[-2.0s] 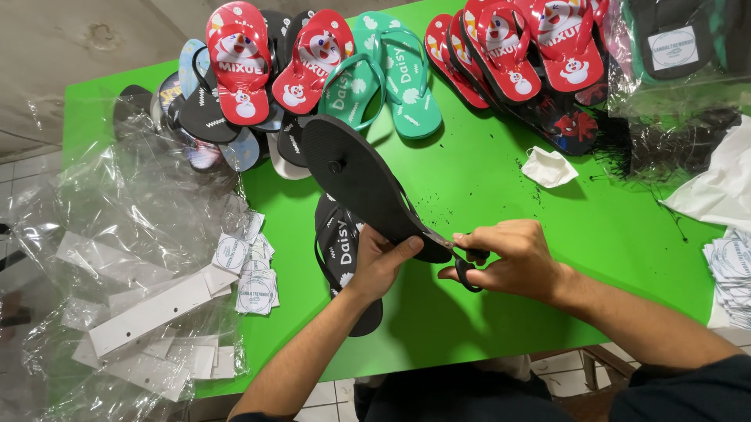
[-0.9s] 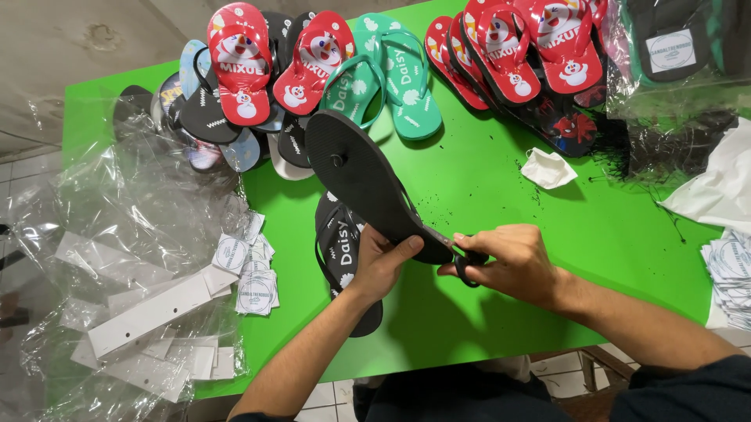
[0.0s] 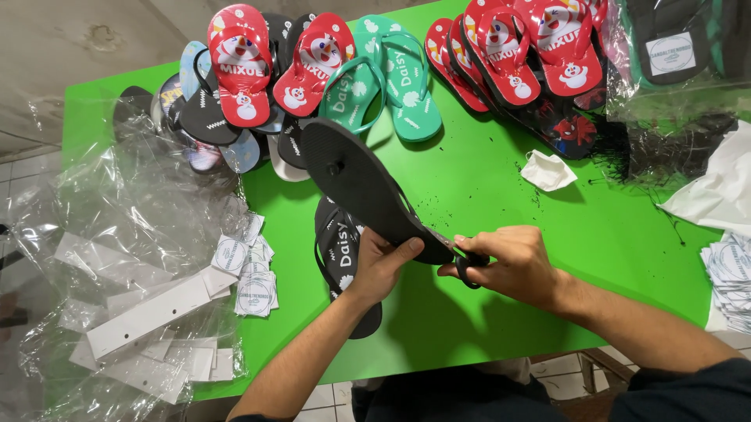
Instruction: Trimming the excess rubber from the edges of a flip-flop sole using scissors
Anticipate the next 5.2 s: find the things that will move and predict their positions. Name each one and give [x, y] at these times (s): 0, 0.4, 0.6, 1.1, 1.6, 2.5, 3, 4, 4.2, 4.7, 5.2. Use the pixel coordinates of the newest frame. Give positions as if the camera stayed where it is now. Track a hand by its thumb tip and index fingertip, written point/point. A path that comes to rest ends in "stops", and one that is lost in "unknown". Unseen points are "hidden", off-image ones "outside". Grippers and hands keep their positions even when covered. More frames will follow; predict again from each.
black Daisy flip-flop: [371, 195] [370, 197] [375, 200] [368, 197] [369, 201] [361, 198] [365, 199] [419, 261] [427, 255] [451, 259] [437, 273]
black-handled scissors: [458, 256] [455, 253] [455, 252] [457, 250] [459, 255] [456, 252] [459, 254] [496, 207] [504, 198] [511, 191] [505, 208]
left hand: [423, 243]/[421, 223] [428, 247]/[426, 223] [433, 253]/[427, 226] [421, 242]/[416, 219] [422, 245]/[418, 224] [418, 243]/[411, 221] [421, 245]/[414, 231] [412, 229]/[441, 190] [378, 228]/[429, 192] [410, 269]/[432, 205] [431, 257]/[440, 224]
right hand: [449, 260]/[460, 245] [443, 271]/[457, 242] [445, 267]/[458, 244] [447, 266]/[459, 242] [450, 261]/[457, 246] [446, 269]/[459, 242] [451, 261]/[458, 245] [491, 190]/[501, 191] [492, 182]/[509, 181] [493, 185]/[516, 174] [481, 207]/[504, 188]

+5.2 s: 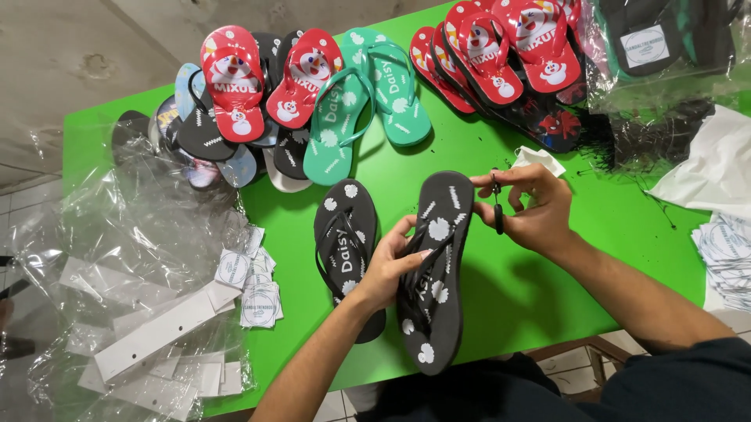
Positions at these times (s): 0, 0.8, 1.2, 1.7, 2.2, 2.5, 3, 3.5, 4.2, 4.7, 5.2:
black Daisy flip-flop: [437, 270] [423, 279] [391, 251] [370, 224] [362, 229] [340, 227] [330, 220] [328, 221] [329, 219] stops
black-handled scissors: [498, 202] [509, 199] [503, 212] [481, 235] [471, 242] [462, 227] [462, 219] [459, 230] [457, 235] stops
left hand: [429, 254]/[437, 222] [407, 261]/[443, 214] [322, 217]/[408, 186] [392, 249]/[360, 181] [381, 251]/[342, 191] [362, 249]/[322, 190] [341, 238]/[314, 190] [337, 231]/[315, 189] [338, 224]/[322, 191] [340, 223]/[324, 193] [345, 223]/[326, 194]
right hand: [475, 202]/[494, 182] [473, 215]/[500, 179] [482, 224]/[495, 205] [476, 224]/[474, 226] [469, 232]/[465, 234] [464, 232]/[463, 214] [467, 216]/[462, 208] [465, 227]/[464, 220] [467, 232]/[464, 225] stops

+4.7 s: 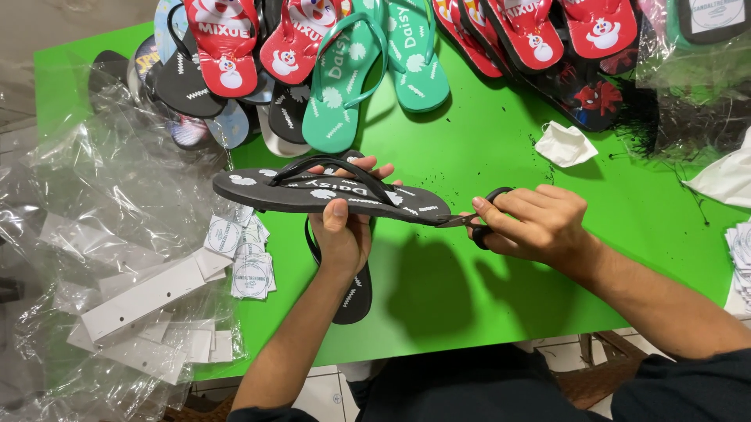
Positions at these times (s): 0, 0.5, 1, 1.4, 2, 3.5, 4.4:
left hand: [340, 201]/[323, 164] [345, 201]/[325, 165] [343, 197]/[328, 165] [345, 199]/[326, 166] [344, 199]/[327, 167] [351, 198]/[330, 169] [355, 201]/[332, 171]

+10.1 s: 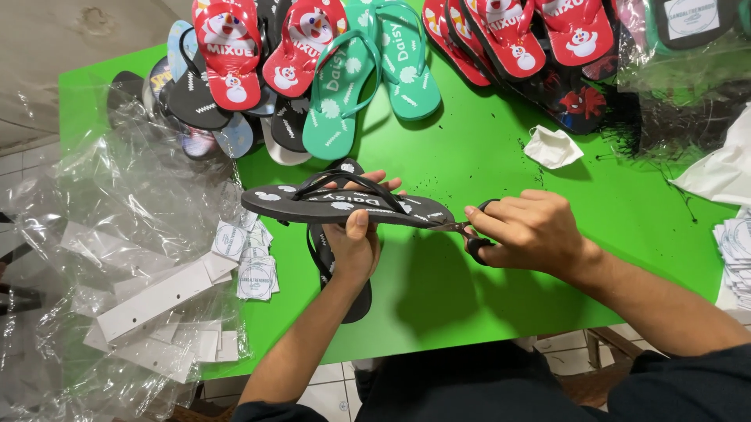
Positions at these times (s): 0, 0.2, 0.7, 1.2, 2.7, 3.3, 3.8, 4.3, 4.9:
left hand: [363, 211]/[337, 179] [363, 210]/[335, 179] [364, 207]/[335, 178] [361, 205]/[335, 180] [374, 220]/[330, 170] stops

